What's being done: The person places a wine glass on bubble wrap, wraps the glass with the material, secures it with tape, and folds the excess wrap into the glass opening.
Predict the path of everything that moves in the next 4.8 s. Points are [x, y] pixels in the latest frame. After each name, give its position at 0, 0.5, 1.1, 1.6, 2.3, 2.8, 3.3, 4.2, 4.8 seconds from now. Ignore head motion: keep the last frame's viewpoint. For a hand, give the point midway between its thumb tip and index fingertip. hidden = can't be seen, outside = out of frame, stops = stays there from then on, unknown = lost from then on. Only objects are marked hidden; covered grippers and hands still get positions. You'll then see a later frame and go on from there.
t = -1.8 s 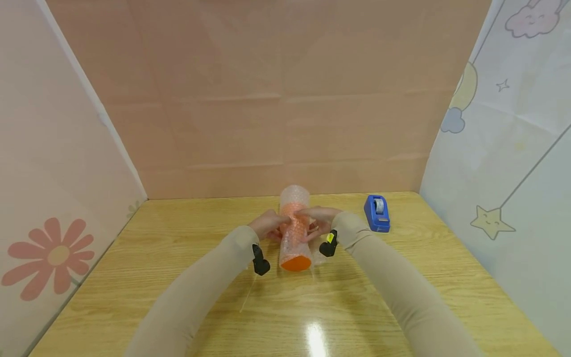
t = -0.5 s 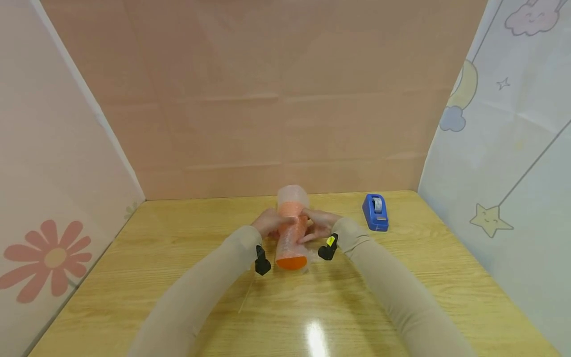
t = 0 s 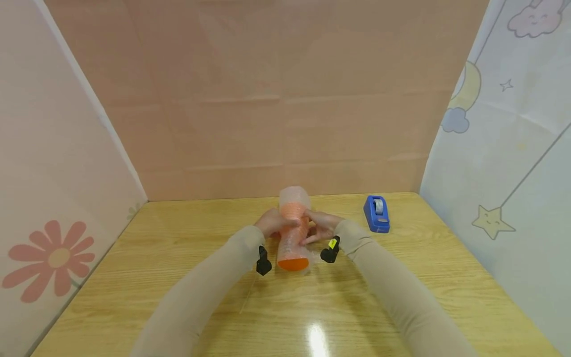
right hand: [305, 220] [313, 217] [306, 226] [306, 224] [309, 222] [307, 220] [305, 219] [316, 235] [313, 227]

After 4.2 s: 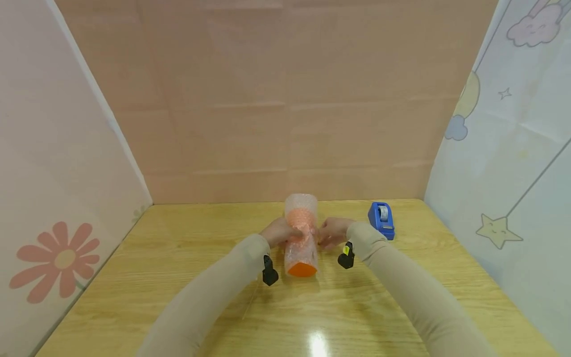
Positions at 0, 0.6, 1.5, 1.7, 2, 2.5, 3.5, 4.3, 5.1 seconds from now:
right hand: [321, 241] [318, 233] [316, 231] [316, 227] stops

